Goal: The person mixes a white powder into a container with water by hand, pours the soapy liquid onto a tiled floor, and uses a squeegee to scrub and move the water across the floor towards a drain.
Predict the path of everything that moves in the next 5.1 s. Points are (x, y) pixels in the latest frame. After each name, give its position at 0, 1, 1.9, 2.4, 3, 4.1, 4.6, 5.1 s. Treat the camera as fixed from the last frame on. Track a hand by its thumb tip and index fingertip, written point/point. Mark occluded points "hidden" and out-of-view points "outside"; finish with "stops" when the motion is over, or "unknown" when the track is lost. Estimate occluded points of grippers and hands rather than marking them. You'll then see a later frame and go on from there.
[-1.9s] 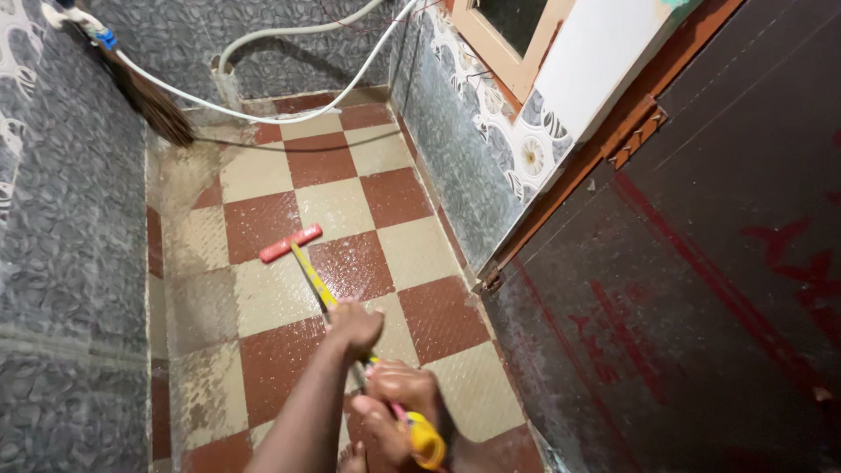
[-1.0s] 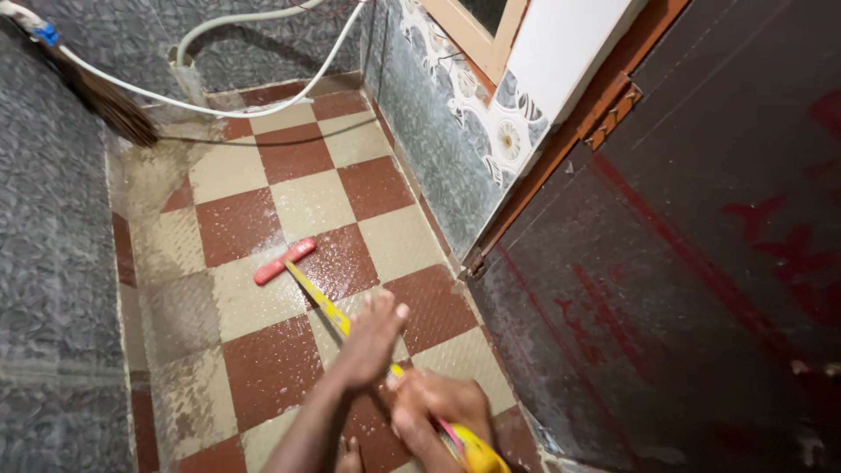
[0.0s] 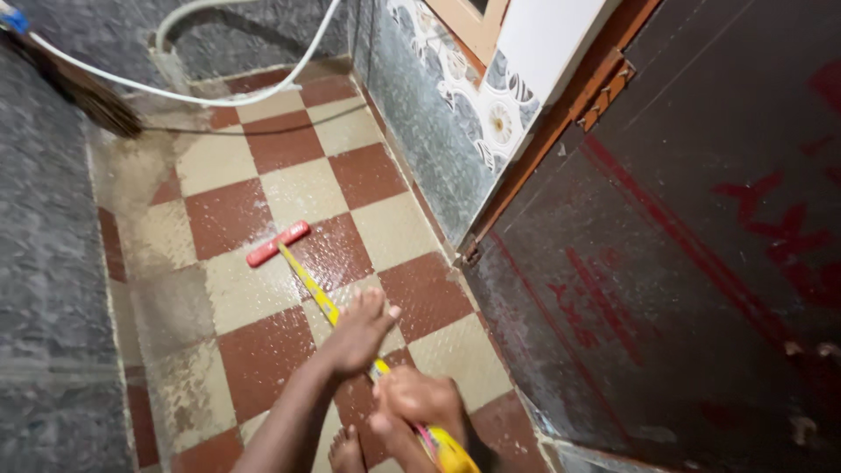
floor squeegee with yellow handle and red head: (327, 307) (296, 240) (312, 194) (280, 148) (232, 102) (184, 106) (240, 96) (281, 110)
left hand: (395, 311)/(376, 287) (367, 249)/(365, 257) (367, 212)/(359, 206) (338, 181)/(331, 178) (296, 144)/(301, 145) (244, 130)/(249, 140) (305, 122)/(309, 131) (346, 128)/(352, 136)
right hand: (385, 420)/(406, 429) (301, 317)/(329, 326) (331, 228)/(359, 239) (290, 184)/(318, 193) (212, 117)/(237, 128) (180, 134)/(202, 140) (237, 89)/(256, 101) (296, 108)/(298, 115)

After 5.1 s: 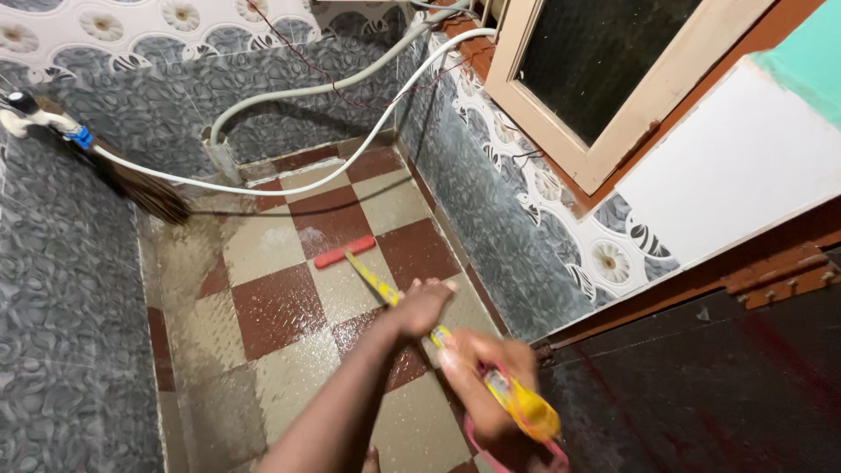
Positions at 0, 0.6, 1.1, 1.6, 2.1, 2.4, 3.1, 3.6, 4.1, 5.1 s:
floor squeegee with yellow handle and red head: (390, 296) (401, 333) (401, 331) (412, 294) (449, 330) (454, 327) (413, 327) (342, 314) (291, 312) (127, 325)
left hand: (451, 287)/(448, 282) (480, 333)/(468, 322) (464, 334)/(449, 320) (466, 298)/(463, 296) (510, 332)/(493, 316) (525, 321)/(509, 318) (477, 333)/(457, 322) (418, 327)/(411, 333) (361, 303)/(349, 295) (18, 450)/outside
right hand: (453, 363)/(454, 372) (492, 415)/(524, 437) (446, 436)/(477, 453) (473, 390)/(498, 411) (551, 445)/(575, 469) (560, 418)/(549, 412) (480, 430)/(507, 458) (416, 380)/(440, 402) (338, 399)/(380, 410) (117, 430)/(108, 401)

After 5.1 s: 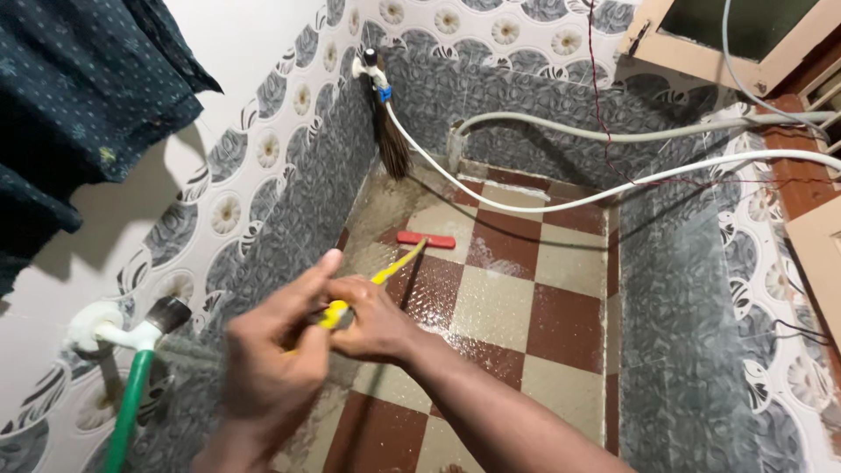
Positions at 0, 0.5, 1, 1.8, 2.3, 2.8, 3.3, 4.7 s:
floor squeegee with yellow handle and red head: (382, 275) (388, 294) (394, 277) (388, 308) (375, 284) (369, 327) (366, 344) (372, 282)
left hand: (308, 325)/(325, 262) (345, 367)/(360, 298) (388, 346)/(352, 300) (398, 394)/(352, 346) (362, 342)/(302, 276) (358, 358)/(358, 333) (386, 423)/(387, 393) (333, 345)/(336, 292)
right hand: (325, 334)/(328, 308) (348, 332)/(349, 309) (362, 330)/(365, 319) (369, 413)/(349, 357) (318, 328)/(330, 321) (321, 407)/(314, 375) (329, 425)/(309, 387) (320, 319)/(341, 319)

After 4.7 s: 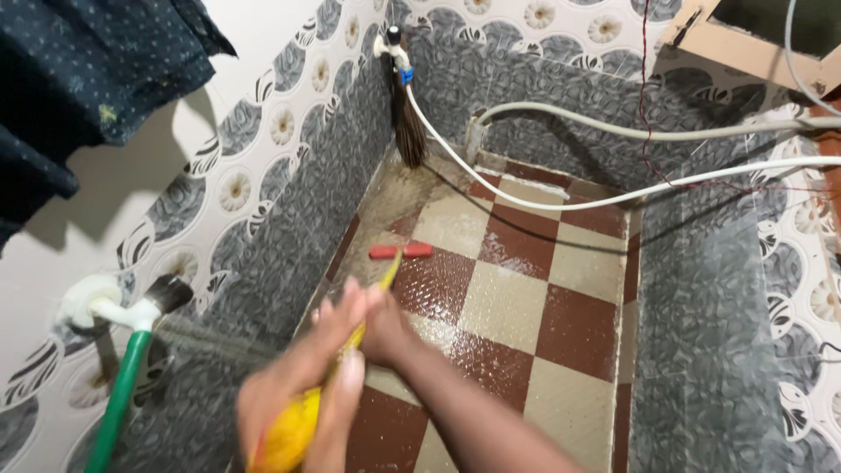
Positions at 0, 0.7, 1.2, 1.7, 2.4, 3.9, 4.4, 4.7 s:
floor squeegee with yellow handle and red head: (386, 282) (409, 261) (413, 261) (421, 231) (424, 221) (450, 250) (476, 231) (494, 217)
left hand: (343, 359)/(349, 299) (409, 338)/(429, 277) (438, 318)/(464, 281) (418, 293)/(445, 226) (407, 291)/(425, 250) (463, 352)/(491, 323) (464, 273)/(475, 237) (486, 250)/(505, 216)
right hand: (325, 315)/(347, 316) (361, 298)/(374, 302) (372, 296)/(384, 281) (367, 283)/(384, 261) (374, 276)/(392, 277) (394, 296)/(398, 279) (421, 258)/(428, 264) (431, 242)/(434, 247)

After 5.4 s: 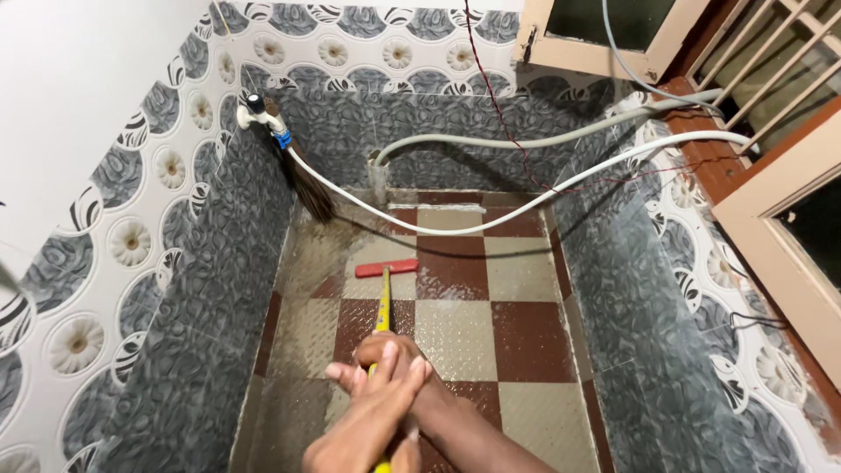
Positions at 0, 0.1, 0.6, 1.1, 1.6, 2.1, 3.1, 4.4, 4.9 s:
floor squeegee with yellow handle and red head: (384, 321) (387, 287) (397, 297) (433, 301) (480, 287) (542, 303) (633, 264) (614, 282) (649, 263)
left hand: (406, 393)/(417, 344) (400, 359)/(411, 312) (430, 382)/(439, 331) (437, 377)/(453, 330) (525, 389)/(549, 345) (642, 428)/(667, 360) (694, 348)/(751, 302) (637, 379)/(679, 349) (700, 360)/(746, 317)
right hand: (348, 355)/(357, 347) (351, 370)/(361, 359) (365, 362)/(375, 349) (395, 372)/(405, 353) (452, 350)/(460, 329) (503, 353)/(518, 346) (578, 308)/(591, 309) (560, 312)/(578, 303) (584, 293)/(601, 298)

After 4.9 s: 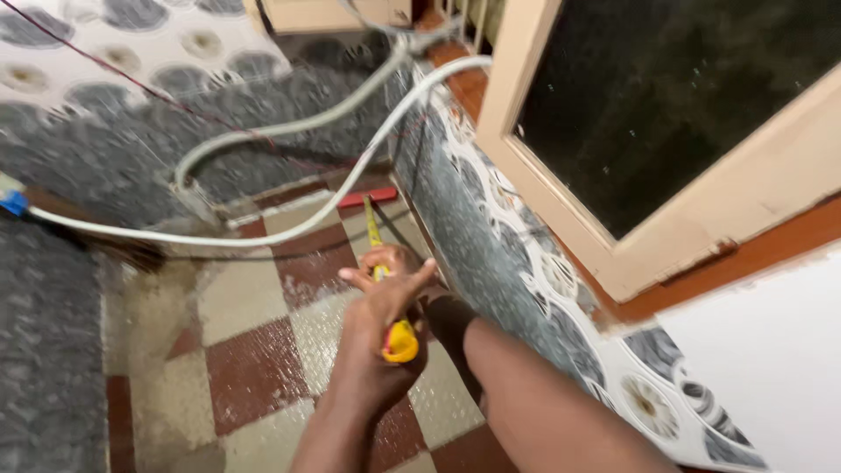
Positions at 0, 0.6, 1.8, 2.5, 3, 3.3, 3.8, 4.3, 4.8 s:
floor squeegee with yellow handle and red head: (376, 242) (371, 269) outside outside outside outside outside outside outside
left hand: (415, 332)/(433, 278) (397, 349)/(412, 292) outside outside outside outside outside outside outside
right hand: (353, 285)/(370, 283) (335, 307)/(358, 309) outside outside outside outside outside outside outside

